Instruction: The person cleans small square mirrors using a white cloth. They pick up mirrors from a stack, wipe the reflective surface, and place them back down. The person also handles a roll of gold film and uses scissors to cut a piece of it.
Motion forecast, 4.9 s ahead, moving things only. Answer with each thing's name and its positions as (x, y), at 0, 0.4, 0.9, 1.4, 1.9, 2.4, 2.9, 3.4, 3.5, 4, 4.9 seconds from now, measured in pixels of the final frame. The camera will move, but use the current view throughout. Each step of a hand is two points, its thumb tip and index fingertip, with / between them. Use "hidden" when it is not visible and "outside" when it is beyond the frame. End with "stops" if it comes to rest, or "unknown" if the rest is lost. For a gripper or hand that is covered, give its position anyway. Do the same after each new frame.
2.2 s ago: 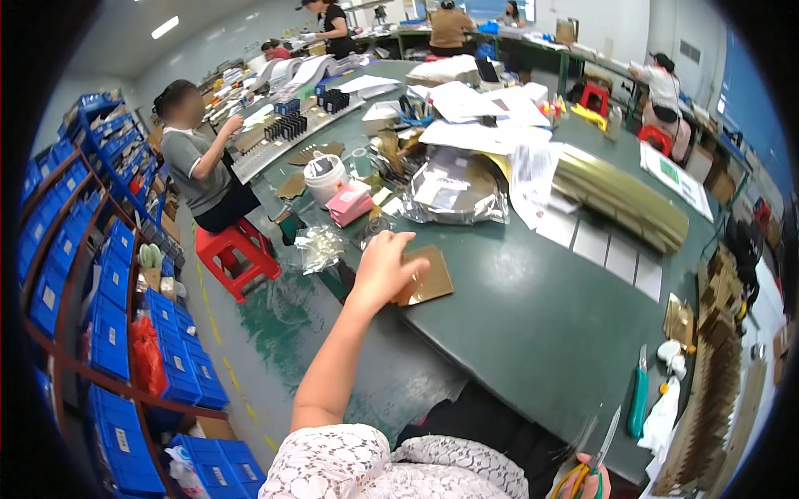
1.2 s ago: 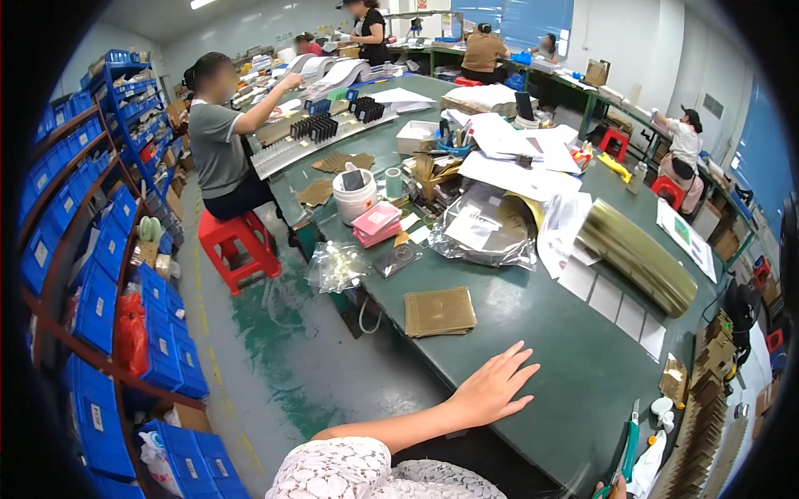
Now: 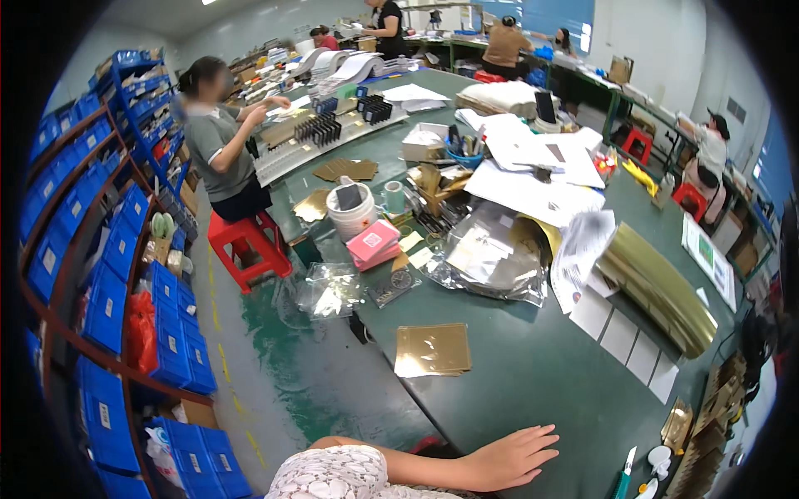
narrow strip of clear film: outside outside outside outside outside outside outside (569, 457) (531, 408) hidden hidden
left hand: (537, 471)/(554, 450) (544, 457)/(558, 443) (528, 452)/(514, 454) (584, 443)/(605, 446) unknown

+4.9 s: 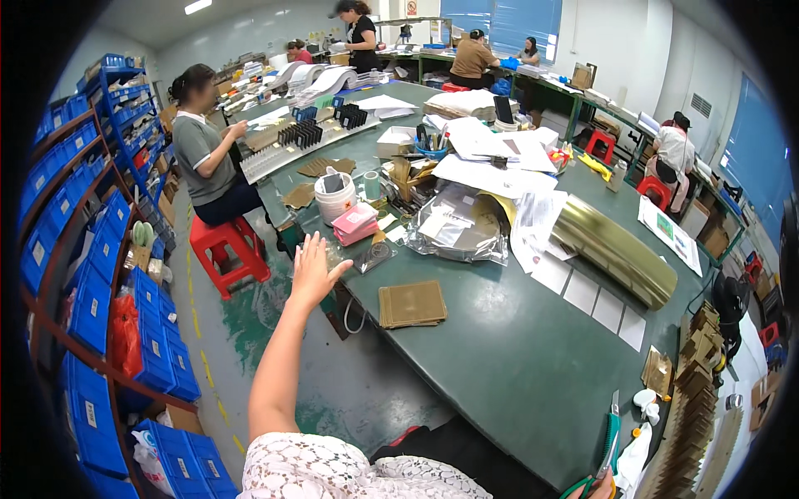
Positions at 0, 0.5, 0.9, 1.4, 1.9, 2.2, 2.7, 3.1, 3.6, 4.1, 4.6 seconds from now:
scissors with green and yellow handles: (602, 474) (602, 474) (601, 476) (620, 490) (631, 479) stops
teal utility knife: (612, 430) (612, 430) (612, 430) (612, 430) (611, 427) (612, 446) (613, 474) stops
roll of gold film: (614, 249) (614, 249) (614, 249) (614, 249) (614, 249) (614, 249) (614, 249) (614, 249) (601, 260) (603, 269) (556, 353)
film sheet with four silver squares: (594, 299) (594, 299) (594, 299) (594, 299) (594, 299) (594, 299) (594, 299) (592, 294) (591, 300) (590, 309) (515, 410)
left hand: (350, 264)/(322, 240) (315, 238)/(312, 238) (318, 249)/(310, 232) (348, 206)/(350, 203) (543, 340)/(556, 329) (548, 325)/(558, 315) (551, 365)/(557, 358) (591, 317)/(590, 328) (579, 291)/(588, 306) (570, 298)/(580, 317) (498, 413)/(507, 447)
right hand: (598, 474)/(607, 473) (598, 475)/(608, 473) (591, 485)/(609, 474) (610, 493)/(637, 482) (596, 458)/(620, 442) (623, 427)/(637, 413) (605, 330)/(605, 329) (614, 321)/(616, 318) (668, 275)/(661, 287) (679, 278)/(669, 293) (659, 382)/(644, 382)

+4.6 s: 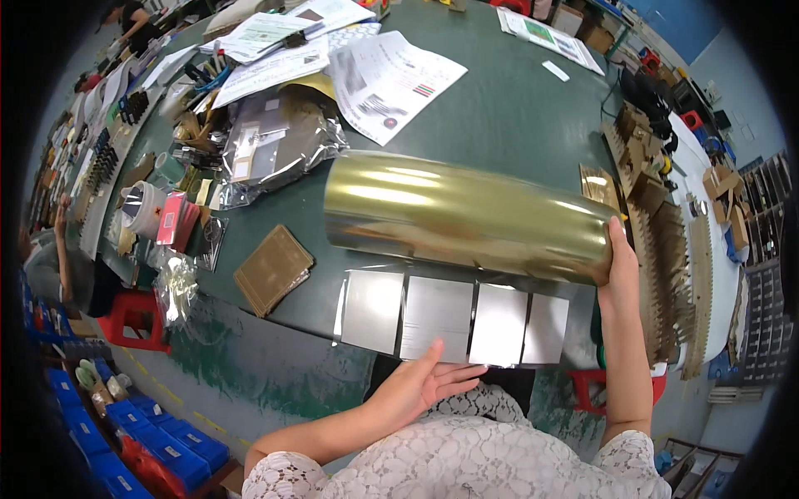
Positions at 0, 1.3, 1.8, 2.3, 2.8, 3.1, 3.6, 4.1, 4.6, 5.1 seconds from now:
roll of gold film: (469, 217) (470, 153) (480, 140) (472, 102) (481, 99) (472, 85) (465, 74) (479, 75) (490, 74) (488, 76)
film sheet with four silver squares: (454, 321) (447, 317) (437, 320) (436, 326) (434, 324) (415, 336) (399, 344) (415, 328) (443, 325) (447, 322)
left hand: (438, 335)/(472, 354) (443, 357)/(452, 331) (438, 359)/(444, 337) (433, 360)/(439, 336) (429, 367)/(440, 339) (418, 371)/(419, 345) (400, 389)/(406, 360) (408, 383)/(414, 352) (445, 366)/(452, 338) (444, 370)/(456, 344)
right hand: (615, 217)/(594, 216) (485, 95)/(500, 90) (441, 131)/(443, 90) (482, 28)/(490, 24) (439, 86)/(449, 53) (453, 40)/(463, 45) (465, 10)/(474, 16) (477, 18)/(485, 29) (529, 69)/(533, 61) (597, 185)/(606, 189)

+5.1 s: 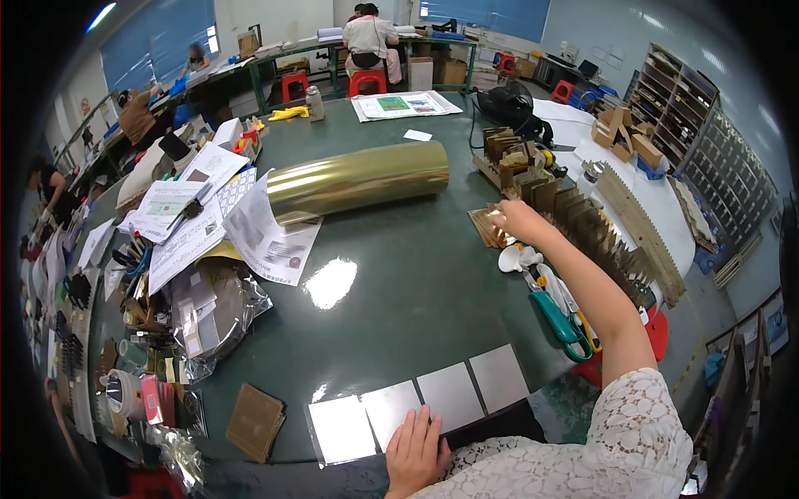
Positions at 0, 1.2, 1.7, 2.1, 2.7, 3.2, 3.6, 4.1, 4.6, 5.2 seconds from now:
square gold mirror: (494, 222) (493, 217) (493, 221) (500, 225) (439, 369) (454, 392) (457, 391) (453, 391) stops
left hand: (440, 441)/(436, 418) (451, 422)/(443, 396) (433, 428)/(431, 403) (434, 420)/(433, 396) (442, 395)/(437, 364) (452, 416)/(449, 387) (456, 414)/(453, 389) (452, 416)/(444, 388) stops
right hand: (491, 219)/(502, 216) (521, 235)/(503, 221) (523, 240)/(505, 222) (519, 227)/(511, 215) (498, 391)/(476, 385) (479, 358)/(479, 336) (478, 354)/(479, 342) (473, 354)/(477, 342) (473, 354)/(473, 339) (472, 350)/(470, 341)

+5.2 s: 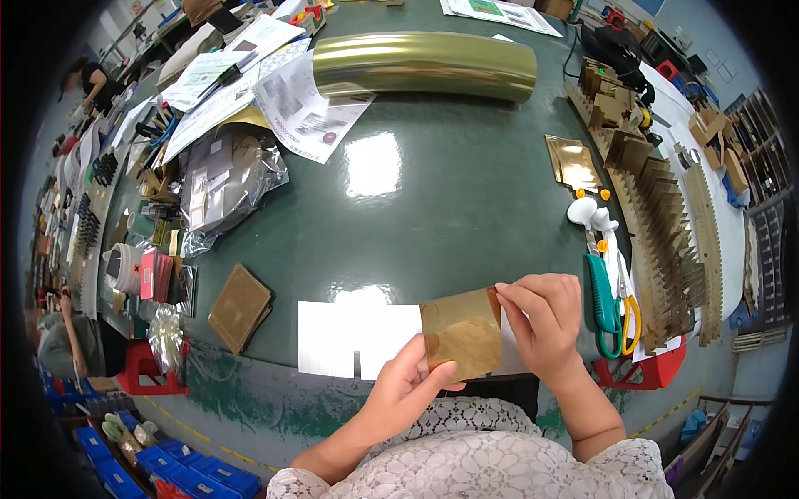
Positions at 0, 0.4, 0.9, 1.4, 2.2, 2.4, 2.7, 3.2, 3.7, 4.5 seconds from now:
square gold mirror: (462, 334) (463, 335) (462, 332) (459, 328) (450, 319) (441, 322) (451, 324) (407, 305) (332, 292) (341, 321)
clear protective film square: hidden hidden (459, 327) (457, 344) (447, 376) (449, 372) (448, 381) (426, 395) (419, 413) (518, 411)
left hand: (451, 365)/(457, 332) (452, 364)/(457, 333) (448, 354)/(454, 332) (443, 354)/(449, 328) (437, 344)/(437, 312) (420, 347)/(435, 303) (391, 306)/(455, 291) (345, 293)/(390, 250) (277, 295)/(348, 261) (288, 316)/(351, 291)
right hand: (504, 298)/(507, 287) (503, 296)/(511, 290) (477, 355)/(487, 348) (471, 380)/(483, 369) (482, 412)/(490, 400) (485, 408)/(495, 397) (473, 410)/(491, 402) (459, 406)/(452, 395) (460, 436)/(459, 431) (547, 388)/(546, 364)

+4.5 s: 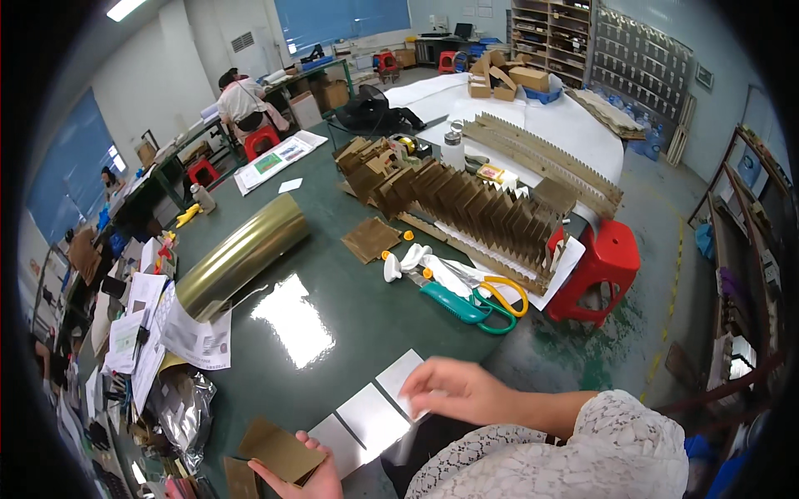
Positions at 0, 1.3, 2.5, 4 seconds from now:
square gold mirror: (282, 450) (382, 474) (387, 441) outside
clear protective film square: (409, 434) (457, 410) (447, 418) (395, 413)
left hand: (251, 462)/(274, 430) (328, 488)/(355, 433) (367, 446)/(386, 437) outside/(396, 469)
right hand: (416, 406)/(402, 392) (449, 375)/(430, 357) (442, 390)/(422, 362) (386, 392)/(377, 388)

